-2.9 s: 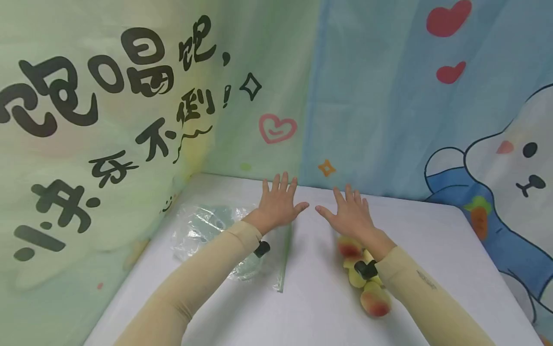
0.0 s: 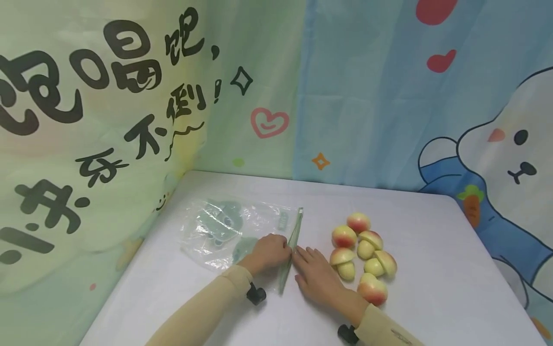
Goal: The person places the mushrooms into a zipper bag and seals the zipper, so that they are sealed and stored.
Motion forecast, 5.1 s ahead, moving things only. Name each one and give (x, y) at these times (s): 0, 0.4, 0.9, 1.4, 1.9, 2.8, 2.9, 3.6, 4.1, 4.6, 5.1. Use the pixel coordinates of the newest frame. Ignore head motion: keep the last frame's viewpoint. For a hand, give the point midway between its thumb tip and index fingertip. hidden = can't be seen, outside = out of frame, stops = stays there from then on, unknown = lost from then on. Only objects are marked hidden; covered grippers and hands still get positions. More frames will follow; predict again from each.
yellow and red toy mushroom: (344, 263) (344, 263) (344, 263) (344, 263) (344, 263) (344, 263) (337, 260) (332, 266) (315, 243) (291, 236) (286, 238)
left hand: (292, 248) (285, 241) (271, 230) (275, 229) (277, 230) (276, 230) (276, 230) (276, 229) (276, 230) stops
right hand: (301, 261) (299, 259) (303, 255) (302, 255) (300, 253) (344, 250) (343, 252) (336, 256) (319, 236) (298, 229) (292, 230)

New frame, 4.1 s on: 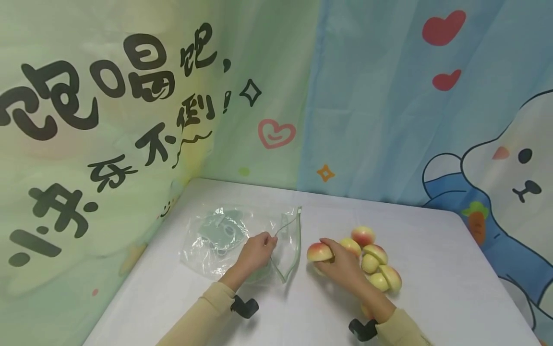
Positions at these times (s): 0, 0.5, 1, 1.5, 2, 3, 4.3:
yellow and red toy mushroom: (321, 256) (297, 248) (291, 249) (284, 248) (281, 252) stops
right hand: (323, 248) (302, 241) (296, 242) (291, 242) (305, 241) (352, 243) (345, 245)

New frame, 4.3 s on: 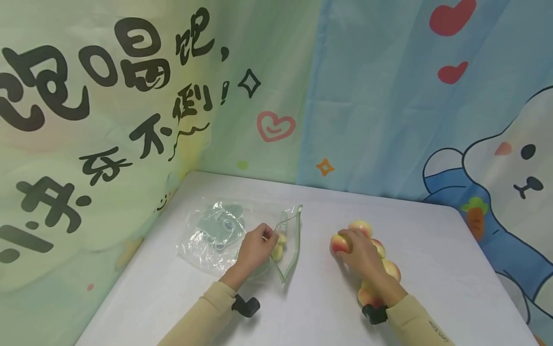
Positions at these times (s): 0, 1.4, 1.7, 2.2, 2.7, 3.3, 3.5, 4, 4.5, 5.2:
yellow and red toy mushroom: (341, 244) (291, 247) (288, 247) (283, 245) stops
right hand: (343, 240) (298, 244) (295, 244) (289, 241) (285, 240) (314, 244) (329, 250) (367, 267) (376, 286) (361, 291)

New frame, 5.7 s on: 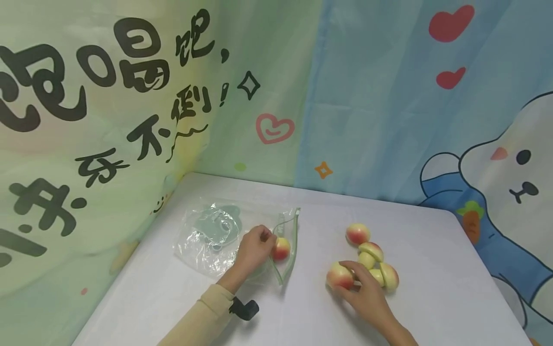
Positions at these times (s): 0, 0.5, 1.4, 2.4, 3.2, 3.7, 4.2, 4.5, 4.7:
yellow and red toy mushroom: (340, 277) (313, 257) (294, 250) (281, 250) stops
right hand: (342, 273) (318, 252) (300, 246) (284, 247) (319, 249) (361, 251) (395, 259) (393, 268) (390, 269)

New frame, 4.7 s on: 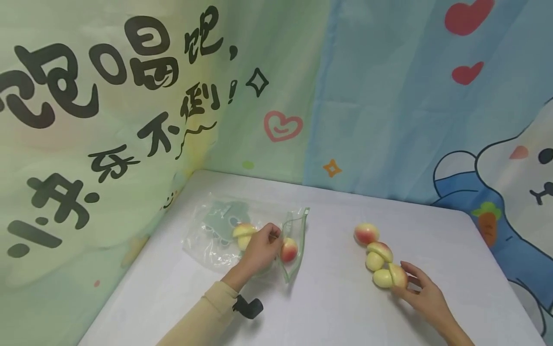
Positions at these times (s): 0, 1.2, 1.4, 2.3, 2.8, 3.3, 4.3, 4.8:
yellow and red toy mushroom: (391, 278) (358, 274) (346, 269) (316, 255) (299, 252) (291, 250) stops
right hand: (399, 270) (363, 265) (352, 262) (323, 250) (306, 247) (294, 246) (315, 247) (342, 236)

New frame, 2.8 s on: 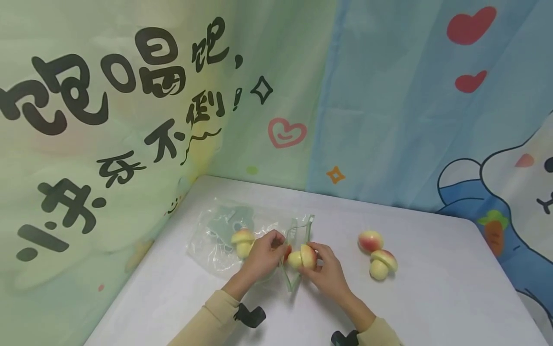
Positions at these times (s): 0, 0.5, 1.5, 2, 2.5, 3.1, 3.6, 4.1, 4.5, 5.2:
yellow and red toy mushroom: (383, 264) (383, 264) (383, 264) (383, 264) (380, 263) (391, 274) (393, 283) (399, 293) (388, 288) (344, 267)
right hand: (309, 253) (297, 253) (318, 254) (345, 243) (373, 244) (392, 256) (393, 267) (402, 281) (392, 277) (350, 258)

